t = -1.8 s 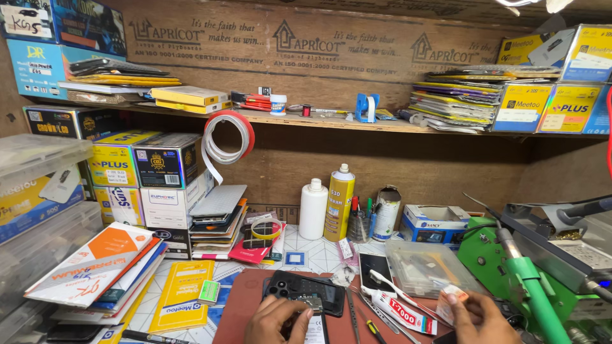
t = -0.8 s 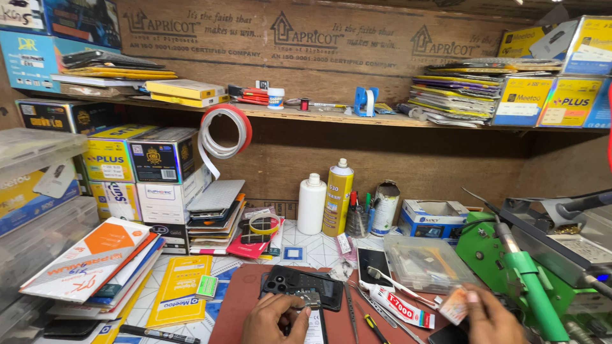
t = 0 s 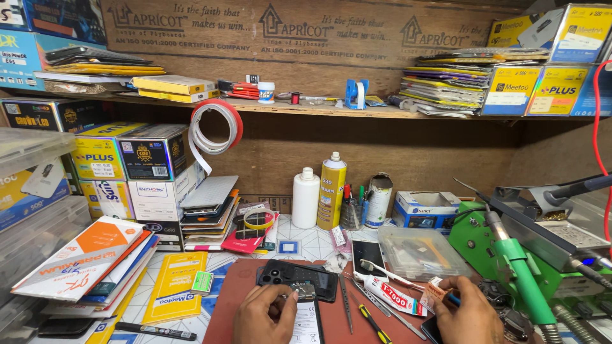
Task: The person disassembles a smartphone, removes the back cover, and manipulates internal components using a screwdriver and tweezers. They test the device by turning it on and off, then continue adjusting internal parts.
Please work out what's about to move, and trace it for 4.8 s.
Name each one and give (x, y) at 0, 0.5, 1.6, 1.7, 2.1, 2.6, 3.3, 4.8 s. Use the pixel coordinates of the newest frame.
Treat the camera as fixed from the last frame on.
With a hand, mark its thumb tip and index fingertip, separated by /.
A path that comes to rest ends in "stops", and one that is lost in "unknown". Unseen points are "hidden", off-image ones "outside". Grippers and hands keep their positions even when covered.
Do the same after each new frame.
dark blue soldering iron: (591, 184) (591, 184) (591, 184) (591, 184) (591, 184) (591, 184) (591, 184) outside
opened smartphone with exposed battery: (305, 315) (305, 319) (302, 321) (300, 321) (299, 322) (306, 328) (303, 331) hidden
left hand: (294, 296)/(290, 291) (285, 286)/(279, 289) (282, 293)/(281, 293) (282, 295)/(281, 294) (282, 296)/(281, 295) (282, 293)/(278, 299) (279, 285)/(276, 297) (375, 251)/(371, 255)
right hand: (432, 304)/(447, 290) (402, 288)/(407, 280) (358, 306)/(360, 290) (357, 303)/(362, 290) (368, 286)/(372, 282) (381, 282)/(386, 277) (500, 222)/(496, 221) outside

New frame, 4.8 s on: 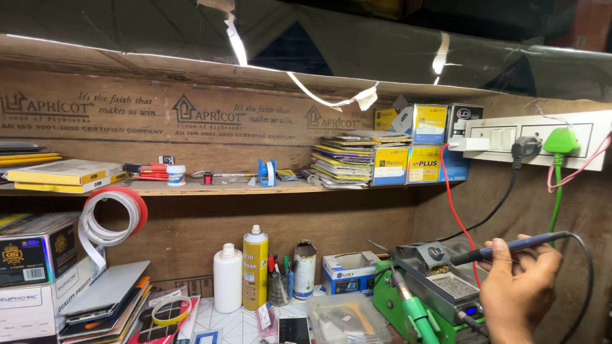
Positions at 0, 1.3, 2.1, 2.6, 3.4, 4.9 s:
dark blue soldering iron: (502, 248) (470, 252) (471, 246) (466, 248) (464, 249) (459, 238)
left hand: (300, 324)/(298, 328) (293, 343)/outside outside outside outside (261, 315)/(252, 299)
right hand: (498, 243)/(526, 239) (469, 249)/(482, 245) (469, 246)/(481, 245) (466, 246)/(480, 243) (459, 247)/(471, 244) (457, 238)/(464, 230)

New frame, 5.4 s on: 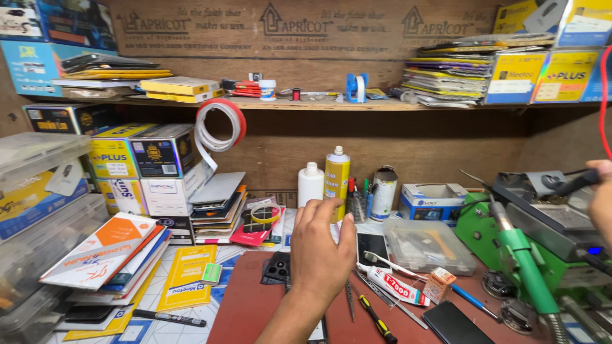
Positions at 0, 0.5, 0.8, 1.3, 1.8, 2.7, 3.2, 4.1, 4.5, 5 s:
dark blue soldering iron: (585, 180) (593, 173) (597, 165) (600, 162) outside (426, 298) (477, 307) (467, 309) stops
opened smartphone with exposed battery: (319, 329) (319, 329) (319, 329) (319, 329) (319, 329) (303, 308) (317, 310) (329, 309) stops
left hand: (348, 218)/(339, 204) (352, 215)/(344, 201) (362, 216)/(352, 200) (368, 221)/(359, 204) (350, 233)/(344, 218) (271, 312)/(297, 279) (288, 323)/(313, 304) outside/(327, 321) outside/(325, 321) outside/(326, 320)
right hand: (591, 170)/(597, 161) (600, 170)/(603, 166) (592, 167)/(611, 157) (591, 166)/(608, 158) outside (421, 299)/(424, 285) (468, 298)/(473, 293) (449, 302)/(463, 298) stops

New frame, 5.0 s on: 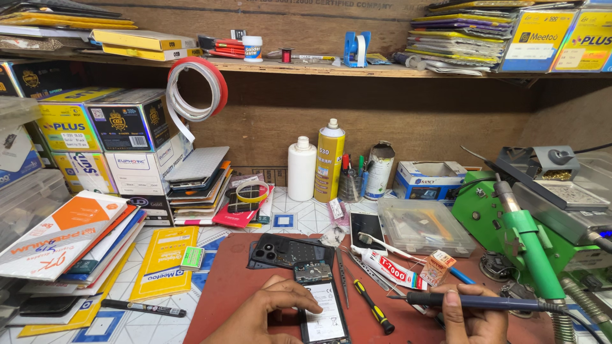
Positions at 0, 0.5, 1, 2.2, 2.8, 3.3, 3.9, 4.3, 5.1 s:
dark blue soldering iron: (467, 301) (468, 302) (444, 298) (386, 286) (384, 287) (384, 287) (388, 285) (389, 286) (424, 280)
left hand: outside/(317, 314) outside/(317, 313) outside/(307, 334) outside/(313, 337) outside/(312, 337) outside/(312, 336) outside/(310, 336) outside/(312, 336) (299, 333)/(306, 325)
right hand: (451, 294)/(465, 288) (452, 294)/(466, 290) (438, 290)/(439, 284) (381, 286)/(378, 280) (377, 286)/(375, 280) (375, 288)/(374, 282) (381, 285)/(379, 278) (384, 285)/(382, 278) (418, 277)/(418, 266)

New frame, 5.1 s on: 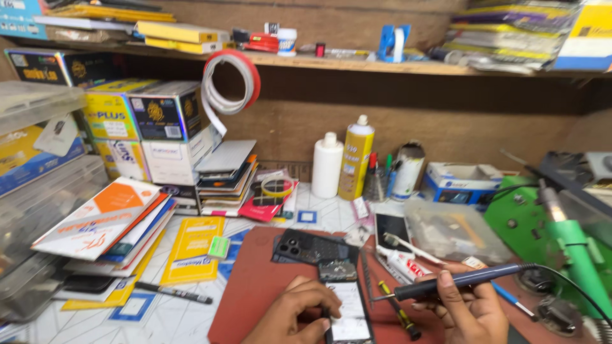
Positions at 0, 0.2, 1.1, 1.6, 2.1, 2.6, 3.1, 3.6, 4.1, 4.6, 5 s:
dark blue soldering iron: (453, 281) (525, 279) outside outside outside outside outside outside outside hidden hidden
opened smartphone with exposed battery: (345, 304) (364, 303) hidden hidden hidden (360, 302) (360, 302) (360, 302) (336, 294) (334, 293) (335, 278)
left hand: (322, 327)/(330, 319) (346, 324)/(352, 314) (380, 268)/(383, 259) (359, 275)/(362, 269) (366, 281)/(369, 273) (364, 276)/(367, 264) (364, 280)/(367, 268) (356, 278)/(360, 268) (310, 266)/(314, 259) (301, 274)/(308, 265) (306, 270)/(302, 245)
right hand: (448, 277)/(446, 266) (508, 272)/(519, 256) outside outside outside outside outside outside (502, 237)/(514, 225) (317, 324)/(368, 246) (330, 300)/(371, 262)

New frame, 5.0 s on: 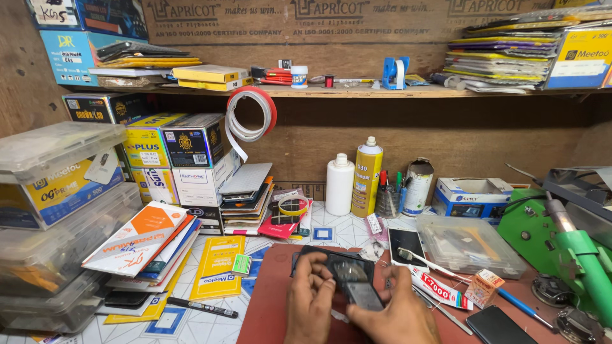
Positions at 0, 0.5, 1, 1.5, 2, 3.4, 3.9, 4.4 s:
opened smartphone with exposed battery: (357, 290) (354, 272) (356, 277) (355, 275) (356, 276) (349, 277) (352, 276) (349, 271)
left hand: (330, 281)/(325, 258) (371, 310)/(339, 245) (375, 314)/(345, 247) (375, 314)/(343, 248) (356, 305)/(337, 247) (325, 273)/(328, 256) (326, 271)/(329, 257) (359, 303)/(335, 248)
right hand: (352, 310)/(389, 275) (366, 296)/(366, 279) (382, 285)/(372, 279) (381, 289)/(372, 281) (365, 289)/(364, 277) (352, 314)/(364, 261) (353, 309)/(365, 260) (378, 282)/(365, 268)

